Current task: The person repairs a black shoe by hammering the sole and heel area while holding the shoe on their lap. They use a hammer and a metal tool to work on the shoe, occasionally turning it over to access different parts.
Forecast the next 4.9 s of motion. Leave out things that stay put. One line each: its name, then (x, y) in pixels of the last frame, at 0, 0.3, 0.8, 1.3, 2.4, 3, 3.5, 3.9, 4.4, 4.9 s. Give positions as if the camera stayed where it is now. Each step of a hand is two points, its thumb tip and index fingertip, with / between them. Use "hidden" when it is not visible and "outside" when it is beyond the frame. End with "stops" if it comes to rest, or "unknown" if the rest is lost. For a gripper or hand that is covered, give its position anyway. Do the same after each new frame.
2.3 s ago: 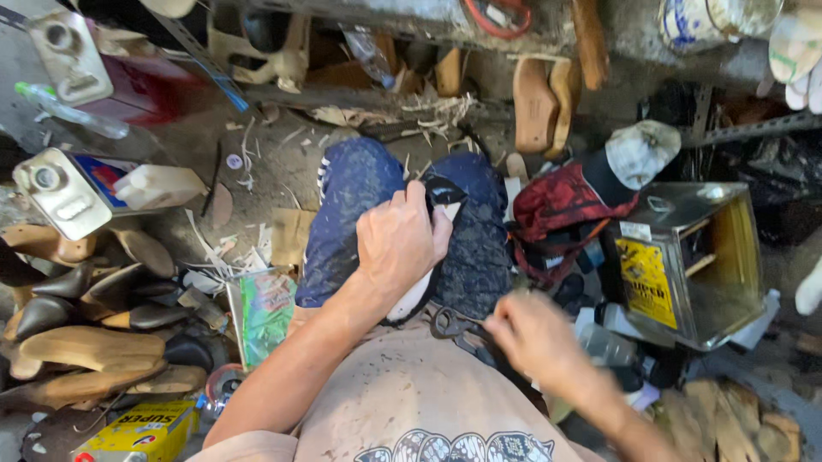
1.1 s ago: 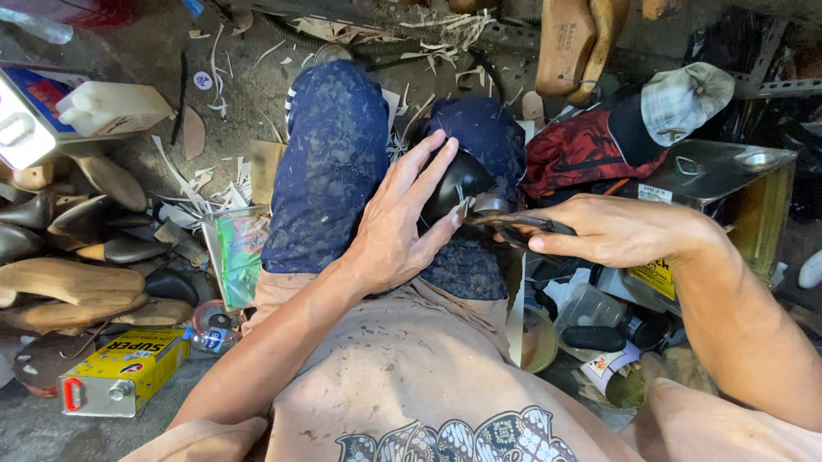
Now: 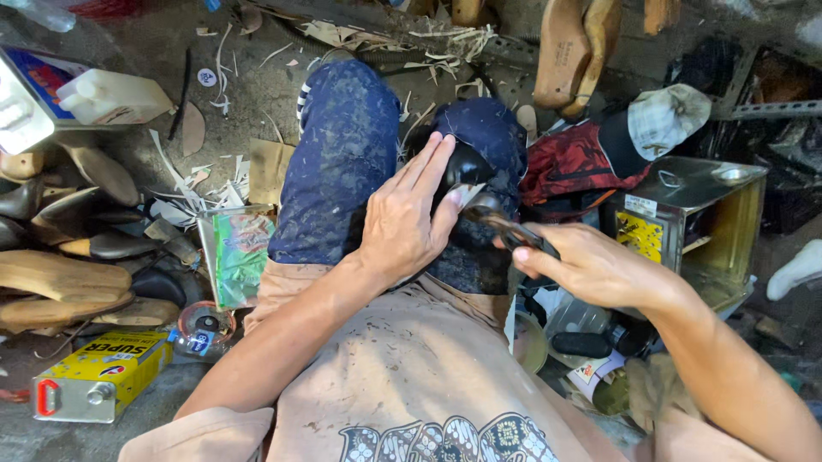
black shoe on a wooden last: (450, 186) (453, 181) (470, 194) (456, 204) (454, 184) (468, 192) (460, 184) (459, 189) (455, 187) (462, 182)
metal lasting pincers: (507, 230) (508, 207) (530, 220) (515, 220) (499, 230) (524, 221) (523, 221) (523, 232) (503, 237) (505, 228)
left hand: (461, 193)/(457, 137) (452, 207)/(462, 145) (467, 223)/(474, 157) (453, 228)/(472, 172) (447, 190)/(461, 144) (470, 209)/(485, 164) (467, 207)/(480, 162) (477, 208)/(482, 168) (463, 194)/(471, 156) (454, 189)/(469, 153)
right hand: (517, 254)/(520, 264) (522, 228)/(503, 244) (553, 244)/(559, 244) (586, 228)/(571, 225) (498, 247)/(487, 241) (568, 241)/(553, 215) (583, 232)/(549, 204) (565, 248)/(551, 222) (517, 261)/(521, 232) (512, 250)/(497, 252)

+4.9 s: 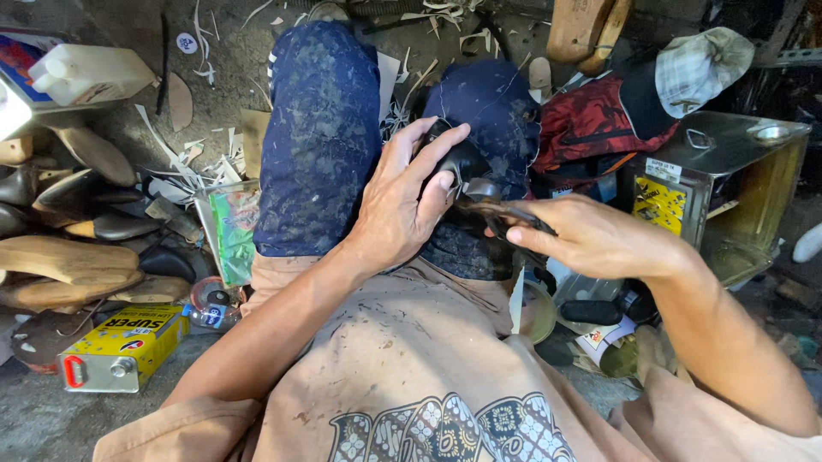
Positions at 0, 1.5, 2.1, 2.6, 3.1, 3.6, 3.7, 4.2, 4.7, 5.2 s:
black shoe on a wooden last: (453, 164) (453, 174) (464, 175) (470, 186) (458, 177) (461, 190) (462, 185) (445, 178) (437, 178) (434, 180)
metal lasting pincers: (503, 212) (506, 209) (512, 212) (514, 231) (504, 217) (498, 234) (498, 228) (459, 298) stops
wooden-handled cobbler's hammer: hidden hidden hidden hidden hidden hidden hidden hidden (714, 17) (606, 111)
left hand: (443, 174)/(461, 130) (451, 183)/(470, 143) (462, 185)/(478, 148) (478, 199)/(492, 157) (458, 188)/(475, 148) (464, 203)/(481, 160) (465, 200)/(478, 151) (465, 188)/(465, 147) (475, 184)/(406, 97) (473, 184)/(380, 94)
right hand: (510, 237)/(496, 236) (514, 233)/(500, 218) (523, 230)/(521, 210) (518, 249)/(533, 236) (507, 237)/(507, 236) (505, 251)/(510, 237) (494, 243)/(511, 259) unknown

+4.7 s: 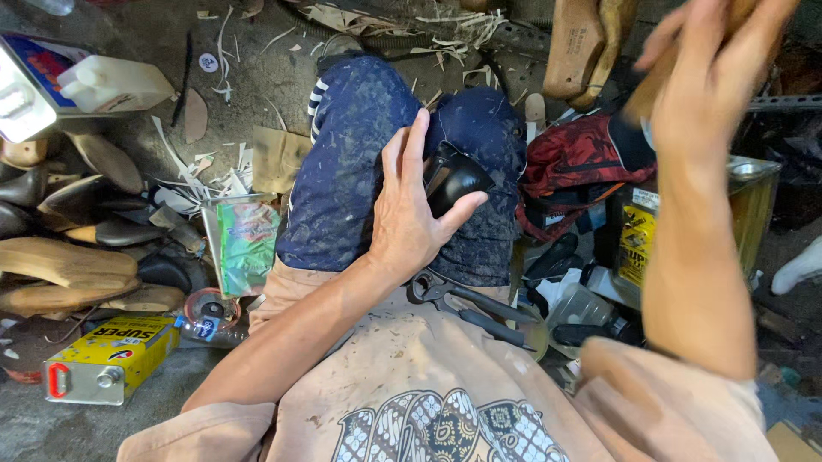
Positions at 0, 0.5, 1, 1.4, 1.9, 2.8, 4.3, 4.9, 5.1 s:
black shoe on a wooden last: (447, 190) (444, 192) (428, 218) (430, 217) (430, 218) (426, 212) (426, 195) (424, 201) (423, 189)
wooden-handled cobbler's hammer: (687, 58) (593, 136) (603, 147) (559, 216) (540, 217) (504, 221) (568, 219) (536, 233) (578, 261)
left hand: (481, 196)/(422, 117) (479, 196)/(399, 113) (467, 191)/(394, 103) (466, 180)/(381, 89) (467, 177)/(372, 90) (463, 179)/(371, 89) (458, 218)/(438, 163) (458, 221)/(439, 145) (460, 215)/(438, 145)
right hand: (692, 15)/outside (526, 166)/(528, 165) (577, 172)/(576, 157) (520, 227)/(527, 205) (507, 224)/(515, 211) (482, 221)/(497, 212) (543, 235)/(559, 213) (535, 239)/(540, 234) (511, 238)/(522, 236)

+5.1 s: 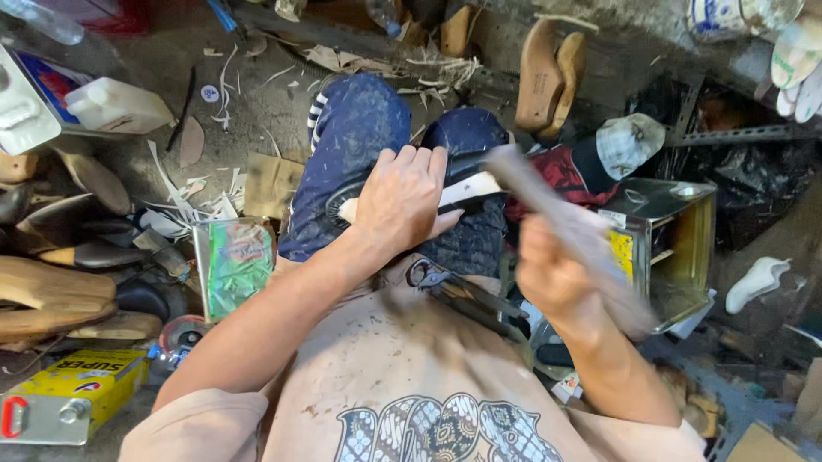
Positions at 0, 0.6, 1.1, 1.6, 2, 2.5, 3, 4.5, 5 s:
black shoe on a wooden last: (424, 193) (423, 190) (423, 198) (424, 193) (430, 185) (446, 194) (445, 185) (455, 181) (451, 174)
wooden-handled cobbler's hammer: (565, 237) (583, 220) (516, 194) (557, 198) (601, 213) (540, 239) (616, 237) (590, 222) (618, 216)
left hand: (456, 217)/(438, 153) (457, 215)/(436, 156) (456, 215)/(433, 156) (454, 216)/(434, 153) (461, 207)/(443, 148) (478, 212)/(455, 138) (489, 209)/(458, 118) (486, 206)/(466, 110) (486, 200)/(465, 107)
right hand: (509, 220)/(516, 222) (517, 202)/(522, 200) (492, 188)/(497, 184) (551, 208)/(558, 207) (571, 214)/(569, 211) (533, 237)/(534, 236) (572, 232)/(549, 253) (569, 217)/(569, 198) (569, 215)/(561, 207)

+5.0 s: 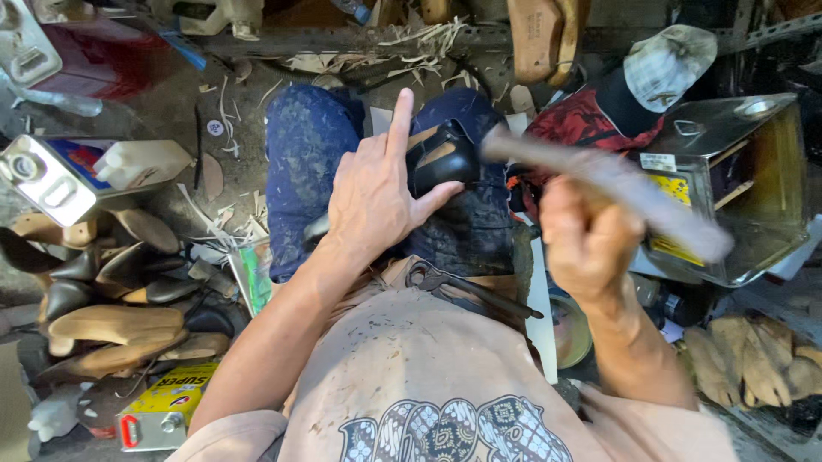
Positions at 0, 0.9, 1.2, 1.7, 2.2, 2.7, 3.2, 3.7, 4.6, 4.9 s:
black shoe on a wooden last: (411, 171) (415, 170) (414, 209) (407, 211) (395, 209) (345, 240) (385, 255) (397, 194) stops
wooden-handled cobbler's hammer: (601, 186) (588, 166) (591, 161) (489, 185) (556, 78) (541, 66) (516, 229) outside outside outside
left hand: (459, 188)/(407, 95) (462, 183)/(408, 92) (437, 172)/(396, 117) (431, 168)/(401, 111) (420, 192)/(375, 106) (307, 248)/(310, 170) (365, 207)/(381, 188) (396, 198)/(369, 132) (392, 183)/(386, 136) (385, 173)/(380, 131)
right hand: (537, 196)/(537, 184) (568, 175)/(556, 188) (563, 171)/(545, 180) (473, 174)/(481, 164) (525, 92)/(530, 119) (528, 104)/(545, 88) (502, 226)/(488, 234) outside (439, 132)/(426, 108) (424, 138)/(425, 117)

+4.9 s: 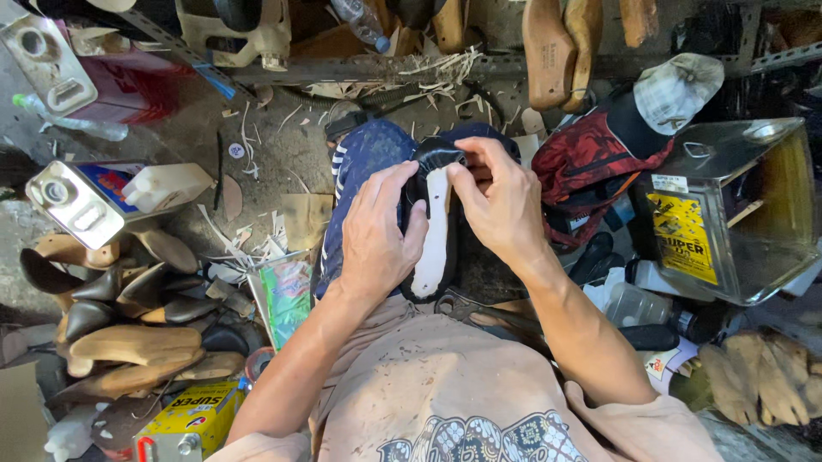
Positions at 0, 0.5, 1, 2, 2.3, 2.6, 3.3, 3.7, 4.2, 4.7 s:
black shoe on a wooden last: (432, 225) (424, 233) (420, 240) (447, 319) (427, 323) (421, 335) (446, 301) (455, 241) (450, 240) (351, 275)
metal lasting pincers: (485, 316) (485, 316) (485, 316) (537, 310) (522, 296) (524, 306) (495, 323) (494, 322) (496, 326) (475, 321)
left hand: (420, 203)/(417, 164) (442, 171)/(429, 149) (418, 161)/(419, 154) (449, 351)/(436, 285) (445, 342)/(346, 327) (429, 384)/(387, 357) (422, 326)/(435, 251) (412, 269)/(413, 222) (408, 268)/(411, 222) (287, 264)/(315, 249)
right hand: (457, 170)/(459, 149) (493, 191)/(475, 165) (522, 269)/(504, 255) (533, 324)/(506, 311) (511, 307)/(496, 298) (504, 328)/(499, 310) (499, 342)/(508, 325) (502, 343)/(515, 330) (496, 345)/(510, 306) (349, 324)/(372, 277)

